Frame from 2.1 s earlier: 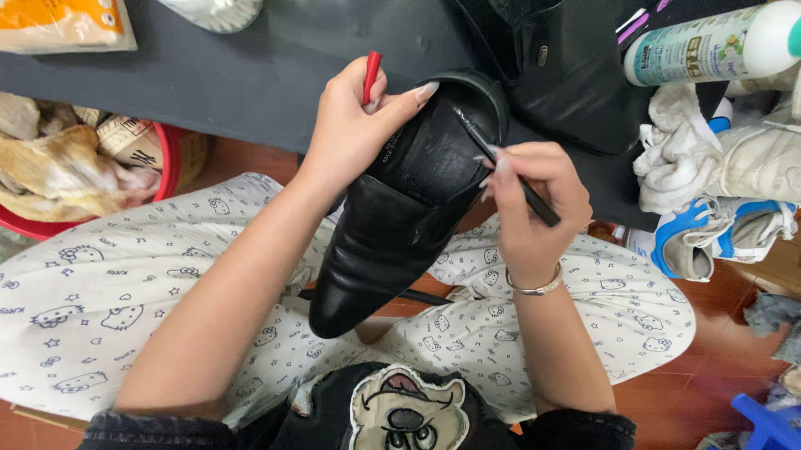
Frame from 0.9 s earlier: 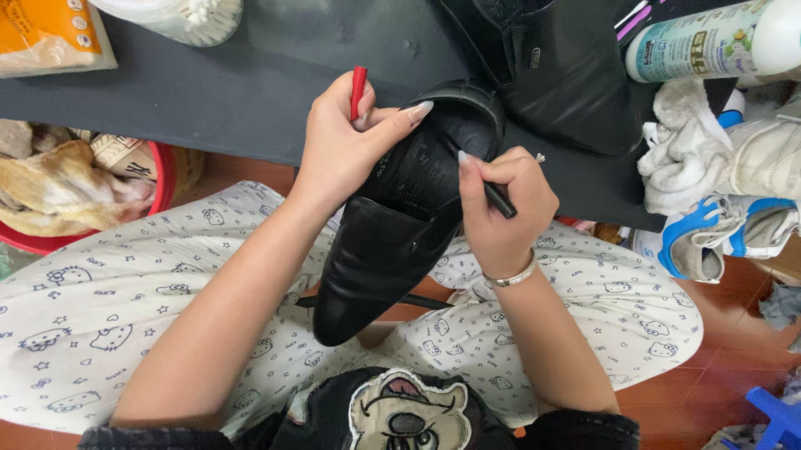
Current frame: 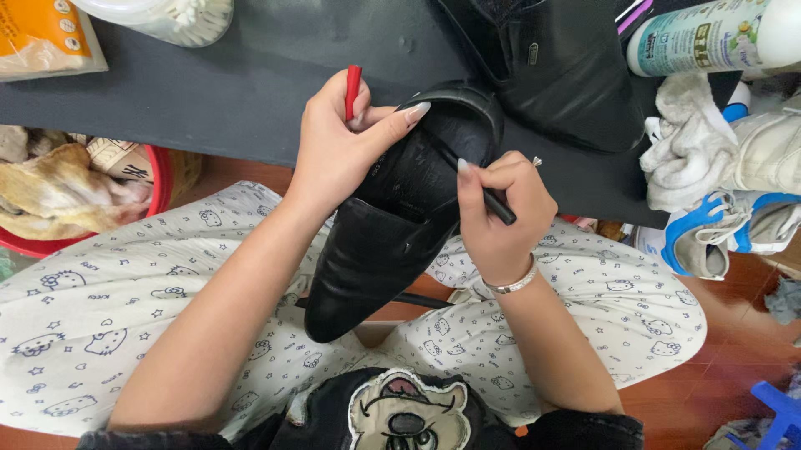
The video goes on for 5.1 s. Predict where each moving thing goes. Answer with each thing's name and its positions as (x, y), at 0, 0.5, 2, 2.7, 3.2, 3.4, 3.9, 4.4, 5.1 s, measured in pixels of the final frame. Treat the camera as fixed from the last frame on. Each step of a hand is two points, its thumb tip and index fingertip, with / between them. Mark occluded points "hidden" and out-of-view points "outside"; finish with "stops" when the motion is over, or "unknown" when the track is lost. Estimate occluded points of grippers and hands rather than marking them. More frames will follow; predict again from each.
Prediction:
thin black brush pen: (472, 177) (470, 190) (485, 189) (472, 199) (469, 198) (472, 198) (478, 192) (477, 194) (483, 198)
right hand: (463, 163)/(476, 181) (463, 166)/(479, 196) (492, 185)/(489, 188) (444, 174)/(464, 189) (441, 170)/(461, 191) (445, 169)/(464, 192) (460, 159)/(476, 186) (451, 166)/(467, 186) (467, 163)/(480, 193)

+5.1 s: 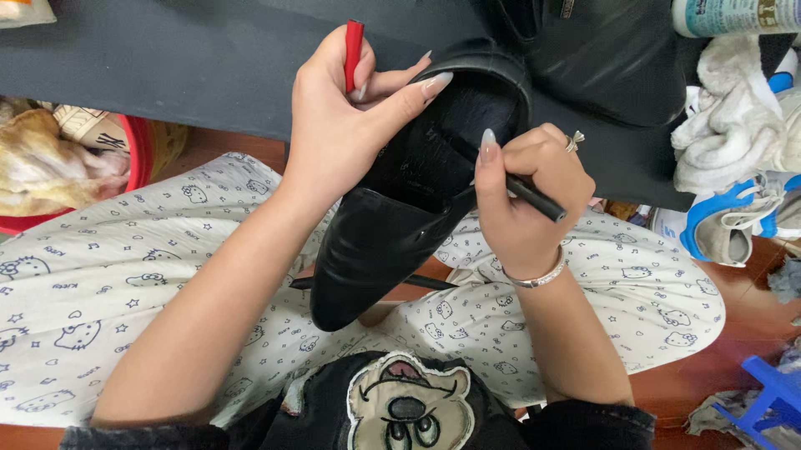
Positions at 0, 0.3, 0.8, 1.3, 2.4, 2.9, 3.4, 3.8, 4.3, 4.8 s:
black leather loafer: (413, 190) (411, 188) (411, 190) (414, 188) (362, 102) (356, 107) stops
thin black brush pen: (503, 177) (497, 179) (492, 184) (498, 180) (662, 152) (556, 184) (495, 178) (492, 171) (600, 191) (632, 223)
red pen cap: (353, 54) (354, 54) (354, 55) (353, 54) (194, 4) (428, 168) (419, 171) (420, 167) (561, 171) (593, 210)
white spray bottle with teal trigger: (738, 14) (738, 14) (738, 14) (738, 14) (738, 14) (738, 14) (738, 14) (738, 22) (791, 277) (677, 298)
left hand: (428, 84)/(361, 84) (428, 85)/(364, 86) (426, 87)/(362, 87) (430, 84)/(362, 84) outside (484, 202)/(436, 190) (464, 191)/(433, 195) (459, 185)/(432, 189) (579, 190)/(559, 190) (612, 222)/(592, 224)
right hand: (486, 136)/(500, 171) (479, 140)/(494, 177) (470, 147)/(489, 182) (477, 138)/(495, 176) (691, 163)/(657, 153) (514, 221)/(566, 150) (771, 95)/outside outside outside (728, 248)/(698, 253)

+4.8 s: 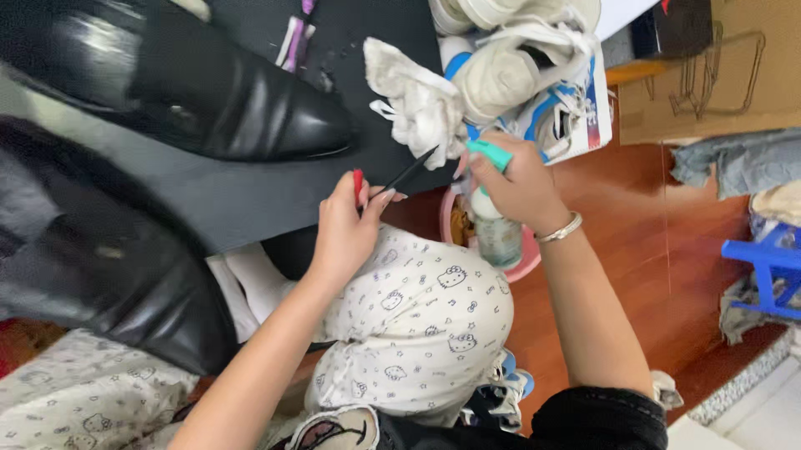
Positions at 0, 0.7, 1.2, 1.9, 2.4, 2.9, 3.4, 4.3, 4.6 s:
black leather loafer: (94, 250) (94, 250) (94, 250) (94, 250) (94, 250) (94, 250) (94, 250) (94, 250) (118, 235)
thin black brush pen: (398, 179) (407, 181) (406, 184) (396, 181) (363, 200) (312, 216) (284, 212) (74, 159) (65, 162)
red pen cap: (358, 188) (358, 191) (361, 187) (338, 190) (315, 205) (258, 224) (220, 244) outside outside
white spray bottle with teal trigger: (494, 212) (471, 217) (473, 214) (493, 221) (464, 212) (385, 159) (376, 130) stops
left hand: (386, 186)/(362, 199) (380, 195)/(360, 206) (385, 193)/(364, 204) (366, 198)/(351, 208) (335, 209)/(320, 223) (285, 227)/(271, 242) (258, 231)/(255, 250) outside (1, 231)/outside
right hand: (471, 154)/(466, 170) (456, 158)/(449, 185) (461, 155)/(451, 179) (498, 163)/(480, 179) (497, 170)/(464, 167) (404, 121)/(419, 116) (533, 188)/(549, 190) (56, 153)/(54, 153) (40, 141)/(79, 154)

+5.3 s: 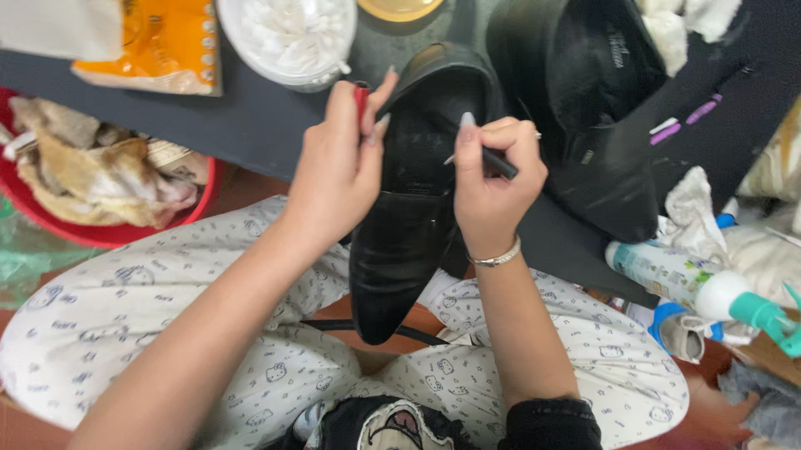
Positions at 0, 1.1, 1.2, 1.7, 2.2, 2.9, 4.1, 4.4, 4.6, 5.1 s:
black leather loafer: (411, 194) (421, 224) (423, 239) (445, 235) (443, 233) (441, 232) (442, 232) (442, 231) (445, 231) (453, 236)
thin black brush pen: (478, 150) (504, 185) (509, 212) (509, 204) (489, 206) (497, 217) (497, 218) (500, 217) (502, 209) (522, 226)
red pen cap: (360, 106) (383, 130) (387, 143) (397, 151) (402, 151) (402, 154) (406, 158) (407, 159) (409, 159) (404, 164)
left hand: (375, 126)/(358, 115) (398, 150)/(376, 144) (404, 164)/(385, 158) (415, 171)/(397, 167) (419, 169)/(397, 173) (420, 169)/(397, 174) (423, 171)/(399, 178) (426, 173)/(402, 180) (427, 174)/(401, 183) (426, 180)/(400, 189)
right hand: (467, 125)/(477, 144) (522, 188)/(524, 200) (530, 210)/(528, 222) (500, 193)/(512, 205) (478, 193)/(484, 199) (480, 190)/(489, 183) (480, 194)/(486, 186) (488, 193)/(491, 183) (494, 196)/(500, 186) (525, 218)/(518, 204)

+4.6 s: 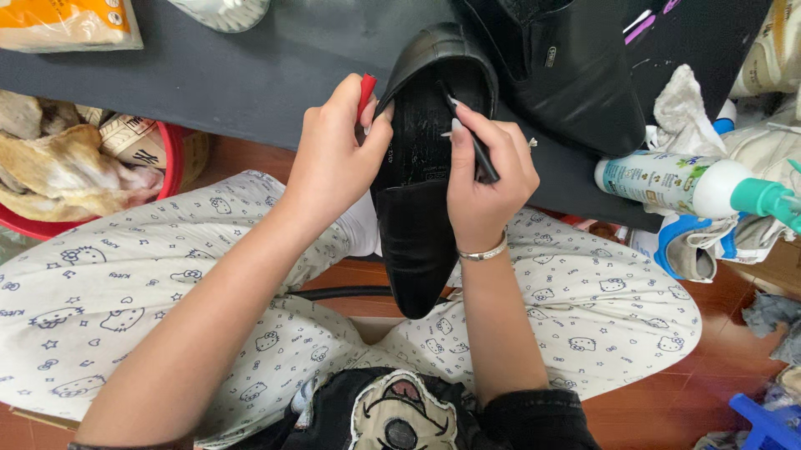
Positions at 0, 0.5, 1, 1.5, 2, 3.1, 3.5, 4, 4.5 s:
black leather loafer: (419, 175) (428, 178) (420, 174) (420, 174) (429, 174) (439, 161) stops
thin black brush pen: (471, 135) (493, 150) (461, 149) (473, 152) (517, 167) (514, 189) (512, 194) (505, 198) (505, 198)
red pen cap: (365, 96) (361, 102) (360, 102) (359, 101) (357, 104) (363, 130) (359, 134) (354, 142) (349, 144)
left hand: (388, 111)/(361, 124) (388, 117)/(360, 130) (391, 115)/(360, 130) (391, 113)/(358, 131) (391, 113)/(355, 131) (400, 152)/(366, 147) (401, 153)/(362, 151) (398, 156)/(358, 157) (397, 159)/(355, 160)
right hand: (460, 123)/(464, 108) (495, 141)/(486, 125) (447, 126)/(447, 98) (465, 128)/(469, 97) (547, 169)/(522, 163) (492, 173)/(496, 169) (489, 180)/(493, 172) (483, 189)/(489, 176) (478, 188)/(485, 178)

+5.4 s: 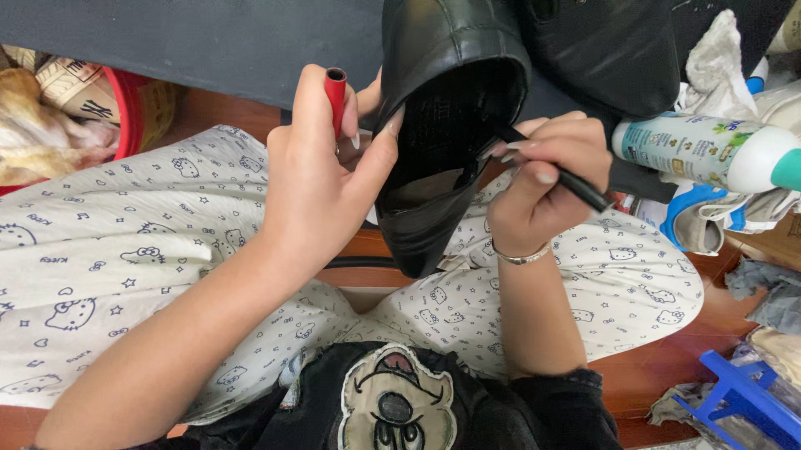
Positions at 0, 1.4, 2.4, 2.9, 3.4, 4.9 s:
thin black brush pen: (548, 166) (519, 173) (531, 171) (524, 171) (524, 167) (516, 180)
right hand: (536, 172)/(532, 145) (486, 163)/(494, 145) (505, 170)/(511, 145) (495, 163)/(497, 144) (495, 158)/(500, 138) (476, 169)/(482, 149)

